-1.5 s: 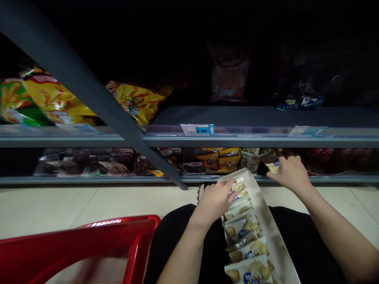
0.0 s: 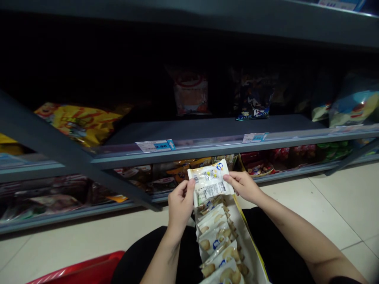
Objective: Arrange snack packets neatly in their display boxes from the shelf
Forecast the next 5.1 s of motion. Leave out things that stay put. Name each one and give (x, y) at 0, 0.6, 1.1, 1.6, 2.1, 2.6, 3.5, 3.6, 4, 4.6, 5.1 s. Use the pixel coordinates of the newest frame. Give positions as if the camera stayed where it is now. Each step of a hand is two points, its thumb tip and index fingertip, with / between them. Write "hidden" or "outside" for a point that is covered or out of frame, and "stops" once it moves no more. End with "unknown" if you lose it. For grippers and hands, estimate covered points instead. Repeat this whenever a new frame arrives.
cream snack packet with blue logo: (211, 182) (209, 191) (214, 191) (216, 194) (211, 191) hidden hidden hidden hidden hidden hidden
cream snack packet with blue logo: hidden hidden hidden hidden hidden hidden (240, 166) (238, 170) (232, 187) (217, 178) (224, 175)
left hand: (194, 181)/(194, 195) (193, 185)/(190, 198) (220, 208)/(219, 208) (209, 187)/(205, 171) (214, 192)/(215, 185) (219, 203)/(225, 204) (231, 209)/(230, 205) (231, 208)/(230, 203) (208, 185)/(213, 178) (204, 183)/(204, 185) (205, 181)/(204, 177)
right hand: (224, 177)/(230, 188) (226, 176)/(233, 184) (232, 163)/(223, 195) (222, 192)/(219, 193) (219, 195)/(209, 189) (227, 158)/(227, 156) (240, 162)/(242, 161) (238, 163)/(240, 162) (231, 172)/(238, 174) (233, 162)/(235, 168) (231, 170)/(229, 172)

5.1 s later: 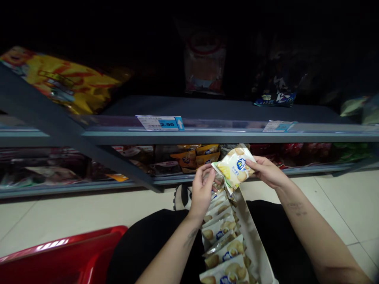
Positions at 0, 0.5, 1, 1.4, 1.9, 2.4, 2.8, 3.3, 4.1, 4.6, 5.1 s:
cream snack packet with blue logo: (236, 166) (236, 163) (215, 176) (225, 202) (228, 195) (229, 187) (233, 189) (230, 184) (232, 185) (231, 187) (237, 189)
left hand: (214, 170)/(212, 166) (212, 168)/(212, 168) (213, 171)/(211, 170) (227, 192)/(223, 190) (226, 192)/(223, 188) (226, 187)/(228, 189) (233, 190)/(233, 182) (226, 187)/(224, 189) (227, 189)/(228, 193) (228, 186)/(229, 190) (222, 178)/(223, 181)
right hand: (245, 162)/(241, 164) (247, 157)/(241, 157) (222, 202)/(216, 189) (239, 189)/(237, 190) (243, 188)/(241, 192) (242, 189)/(239, 193) (240, 189)/(238, 192) (230, 186)/(235, 184) (233, 183)/(234, 179) (235, 196)/(232, 168) (235, 159)/(233, 151)

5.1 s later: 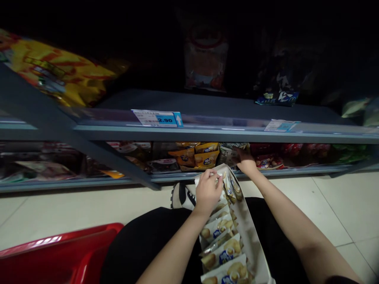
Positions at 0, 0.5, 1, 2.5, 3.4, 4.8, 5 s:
cream snack packet with blue logo: (236, 155) (231, 168) (223, 163) (232, 210) (235, 213) stops
cream snack packet with blue logo: hidden hidden hidden hidden (235, 157) (216, 182) (213, 178)
left hand: (220, 177)/(222, 180) (215, 166)/(219, 175) (210, 165)/(207, 166) (228, 206)/(236, 212) (229, 195)/(237, 195) (197, 165)/(199, 169) (193, 163)/(197, 168)
right hand: (234, 158)/(232, 150) (244, 168)/(243, 169) (237, 175)/(234, 161) (241, 195)/(240, 182) (239, 157)/(233, 151) (235, 168)/(237, 181) (227, 184)/(235, 193)

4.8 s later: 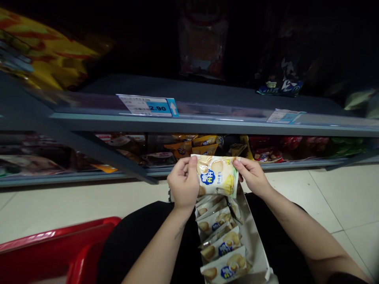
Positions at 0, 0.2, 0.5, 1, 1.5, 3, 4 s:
cream snack packet with blue logo: (216, 176) (212, 172) (213, 172) (225, 167) (227, 190) (238, 199) (238, 199)
left hand: (195, 158)/(198, 163) (190, 157)/(195, 162) (190, 156)/(193, 161) (187, 154)/(207, 158) (220, 179)/(224, 175) (234, 198)/(240, 190) (223, 192)/(234, 194)
right hand: (235, 162)/(237, 175) (227, 178)/(235, 187) (229, 182)/(239, 192) (243, 172)/(234, 169) (238, 179)/(234, 166) (238, 179)/(232, 176) (239, 180)/(241, 181)

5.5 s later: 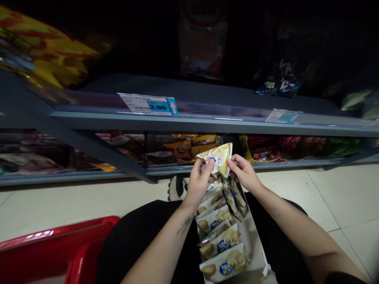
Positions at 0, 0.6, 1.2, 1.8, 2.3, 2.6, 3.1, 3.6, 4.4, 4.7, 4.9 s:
cream snack packet with blue logo: (217, 159) (214, 158) (212, 159) (221, 165) (239, 233) (248, 241) (245, 236) (241, 230) stops
cream snack packet with blue logo: hidden hidden hidden hidden hidden hidden hidden (233, 143) (215, 161) (215, 155) (215, 154)
left hand: (209, 159)/(212, 161) (198, 159)/(199, 163) (196, 154)/(197, 157) (208, 162)/(207, 158) (224, 220)/(240, 244) (243, 235)/(253, 247) (247, 262)/(243, 258) (217, 173)/(224, 177) (206, 159)/(206, 157) (207, 163)/(204, 159) (204, 163)/(205, 165)
right hand: (229, 160)/(229, 166) (235, 156)/(235, 162) (228, 163)/(231, 161) (241, 159)/(240, 165) (231, 174)/(231, 168) (234, 178)/(232, 168) (225, 147)/(220, 148) (244, 149)/(239, 145) (233, 156)/(233, 161) (231, 158)/(230, 161) (231, 162)/(228, 160)

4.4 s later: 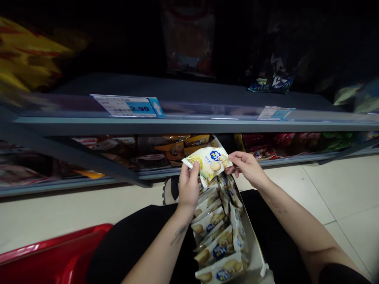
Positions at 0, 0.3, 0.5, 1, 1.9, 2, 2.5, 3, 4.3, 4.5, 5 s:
cream snack packet with blue logo: (208, 163) (209, 155) (209, 155) (222, 163) (241, 175) (240, 186) (228, 197) (254, 242) (248, 240) (244, 236) (252, 247)
left hand: (199, 160)/(199, 158) (200, 165)/(197, 161) (197, 165)/(199, 167) (206, 169)/(207, 173) (225, 178)/(203, 152) (238, 195)/(217, 156) (216, 191)/(222, 188) (249, 221)/(248, 239) (235, 216)/(242, 228) (232, 213)/(236, 222) (256, 259)/(251, 245)
right hand: (226, 156)/(227, 161) (225, 159)/(224, 161) (225, 162)/(223, 160) (236, 148)/(231, 156) (242, 161)/(242, 169) (242, 171)/(241, 178) (237, 190)/(230, 189) (242, 201)/(239, 197) (235, 182)/(230, 179) stops

